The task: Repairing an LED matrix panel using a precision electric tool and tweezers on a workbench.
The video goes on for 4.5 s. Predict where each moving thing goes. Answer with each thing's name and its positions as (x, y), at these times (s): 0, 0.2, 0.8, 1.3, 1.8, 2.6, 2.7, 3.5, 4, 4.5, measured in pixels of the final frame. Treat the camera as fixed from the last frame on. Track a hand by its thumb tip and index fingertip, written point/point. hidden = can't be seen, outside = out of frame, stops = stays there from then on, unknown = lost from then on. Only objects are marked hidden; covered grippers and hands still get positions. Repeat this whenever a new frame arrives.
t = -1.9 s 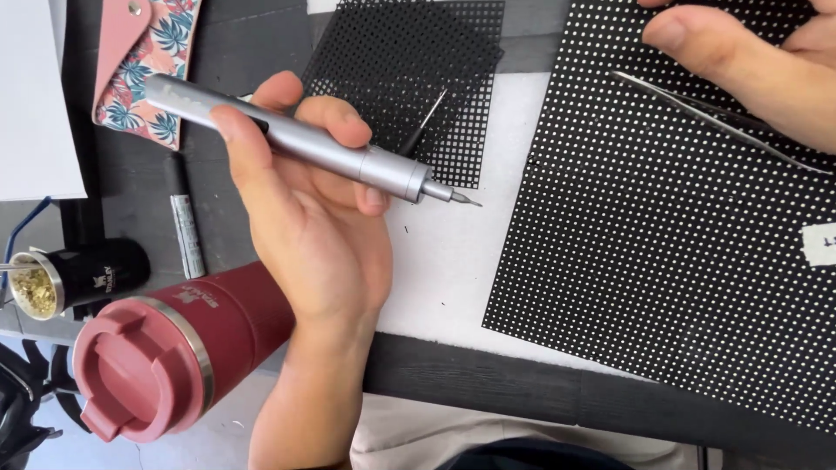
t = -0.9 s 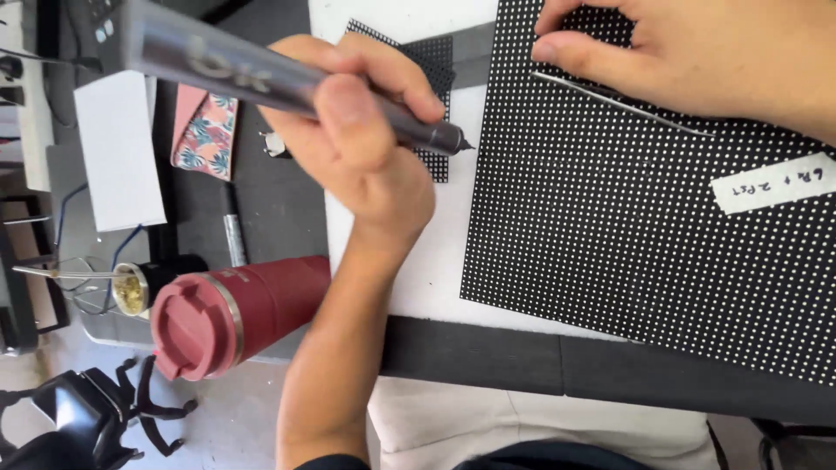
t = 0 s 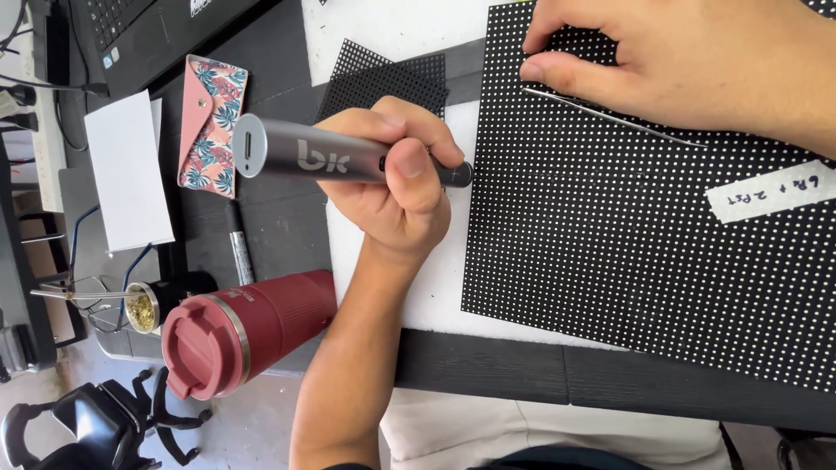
silver electric screwdriver: (350, 159) (356, 158) (365, 160) (376, 169) (383, 170) (381, 166) (382, 167) (408, 246) (418, 239) (426, 243)
left hand: (411, 144)/(393, 129) (413, 145)/(396, 129) (425, 138)/(407, 132) (445, 135)/(417, 134) (450, 136)/(426, 136) (453, 135)/(430, 135) (455, 137)/(431, 137) (475, 229)/(461, 195) (484, 215)/(472, 188) (496, 218)/(481, 194)
right hand: (534, 72)/(543, 54) (534, 72)/(545, 53) (533, 70)/(545, 42) (538, 66)/(547, 37) (538, 64)/(547, 38) (540, 69)/(545, 39) (538, 68)/(545, 41) (541, 71)/(541, 44) (539, 70)/(543, 55) (538, 69)/(539, 53)

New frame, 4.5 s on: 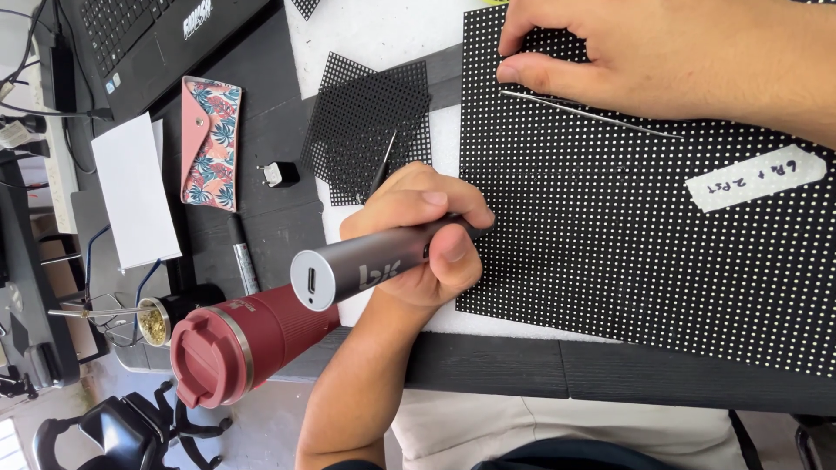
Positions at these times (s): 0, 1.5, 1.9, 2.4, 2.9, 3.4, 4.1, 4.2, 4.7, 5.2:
silver electric screwdriver: (388, 255) (393, 243) (386, 238) (434, 336) (438, 323) (350, 236) (287, 235) (288, 237) (293, 244) (298, 253)
left hand: (454, 226)/(440, 204) (462, 208)/(449, 206) (450, 230)/(427, 199) (502, 323)/(484, 277) (508, 307)/(493, 265) (387, 232)/(381, 200) (320, 226)/(325, 199) (323, 226)/(328, 199) (332, 234)/(329, 208) (342, 244)/(337, 214)
right hand: (505, 73)/(507, 57) (508, 75)/(513, 60) (508, 76)/(512, 62) (507, 77)/(512, 65) (506, 80)/(514, 68) (514, 100)/(502, 91) (475, 239)/(476, 220) stops

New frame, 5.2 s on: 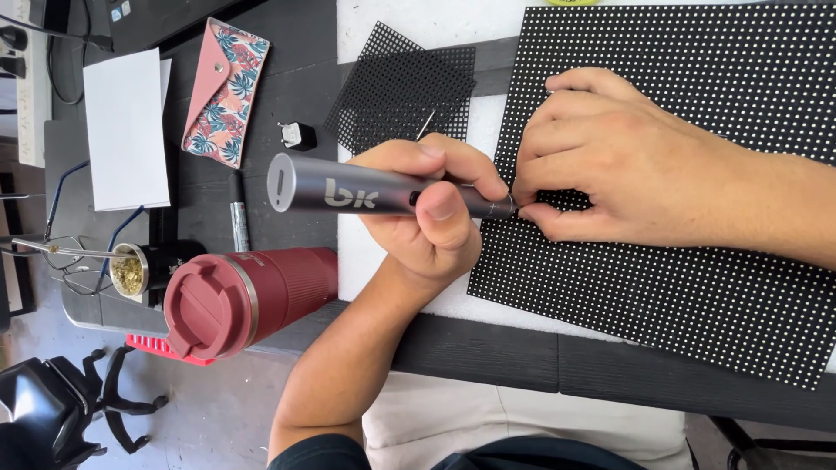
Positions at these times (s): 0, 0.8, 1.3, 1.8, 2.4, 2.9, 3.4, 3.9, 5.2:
silver electric screwdriver: (388, 193) (425, 255) (439, 259) (452, 262) (461, 272) (468, 282) (467, 275) (465, 266) (466, 152)
metal tweezers: (623, 127) (623, 127) (566, 99) (566, 98) (568, 98) (567, 97) (567, 97) (566, 97) (559, 94)
left hand: (441, 189)/(428, 163) (491, 258)/(485, 216) (503, 252)/(492, 216) (518, 251)/(505, 218) (538, 242)/(517, 226) (546, 245)/(526, 234) (547, 236)/(526, 232) (542, 235)/(521, 220) (529, 163)/(494, 92)
right hand: (522, 219)/(529, 205) (548, 122)/(553, 106) (568, 74)/(575, 68) (567, 77)/(579, 73) (566, 76)/(581, 71) (568, 81)/(584, 76) (568, 80)/(582, 77) (568, 81)/(581, 79) (572, 73)/(586, 60)

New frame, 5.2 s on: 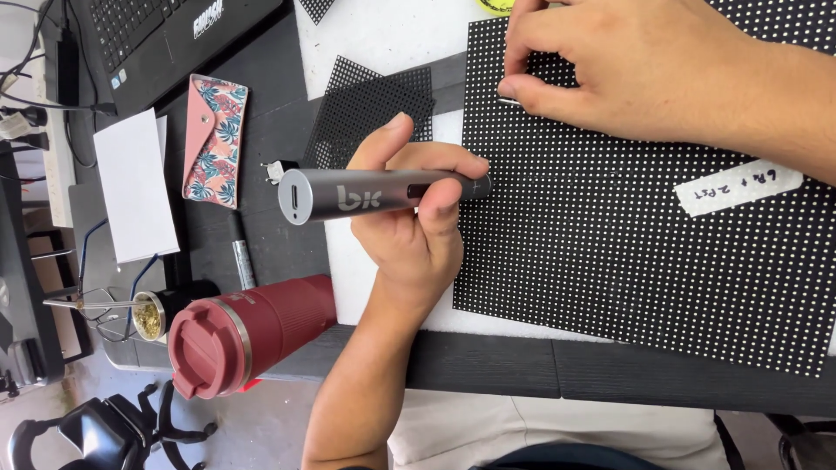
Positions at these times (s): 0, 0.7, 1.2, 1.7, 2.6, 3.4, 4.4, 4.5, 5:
silver electric screwdriver: (381, 191) (392, 190) (405, 190) (411, 184) (429, 166) (444, 157) (468, 162) stops
left hand: (442, 194)/(404, 127) (459, 184)/(417, 122) (466, 177)/(443, 145) (473, 172)/(458, 155) (499, 168)/(483, 139) (512, 156)/(496, 126) (551, 151)/(545, 155) (548, 150)/(541, 153) (553, 154)/(547, 157)

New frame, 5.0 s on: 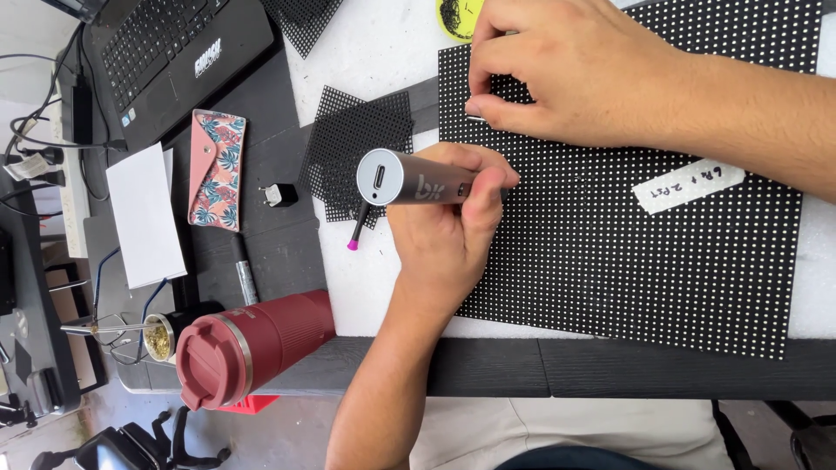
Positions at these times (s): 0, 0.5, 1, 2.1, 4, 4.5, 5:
silver electric screwdriver: (427, 181) (381, 150) (400, 151) (419, 164) (443, 200) (465, 166) (471, 163)
left hand: (493, 169)/(497, 171) (436, 149)/(435, 133) (455, 155)/(456, 137) (481, 159)/(470, 145) (519, 205)/(499, 171) (545, 163)/(541, 158) (547, 162)/(545, 157)
right hand: (472, 111)/(485, 94) (474, 105)/(489, 95) (474, 104)/(489, 95) (477, 114)/(494, 98) (489, 72)/(518, 61) (490, 98)/(522, 83) (490, 101)/(523, 87)

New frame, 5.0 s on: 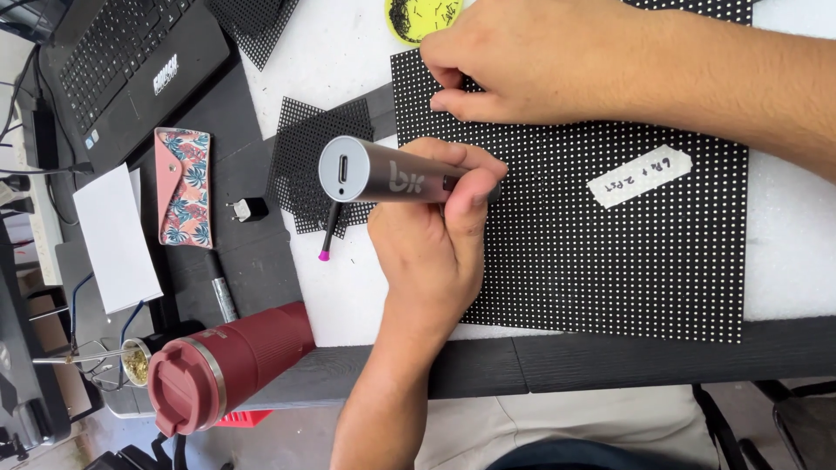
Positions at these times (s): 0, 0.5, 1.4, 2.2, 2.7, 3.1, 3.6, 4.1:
silver electric screwdriver: (406, 176) (411, 179) (422, 181) (438, 218) (466, 191) (466, 189) (471, 189) (474, 188)
left hand: (476, 172)/(483, 164) (477, 170)/(489, 167) (487, 170)/(502, 172) (527, 220)/(500, 174) (551, 184)/(550, 170) (546, 173)/(549, 168) (552, 175)/(554, 173) (553, 170)/(557, 172)

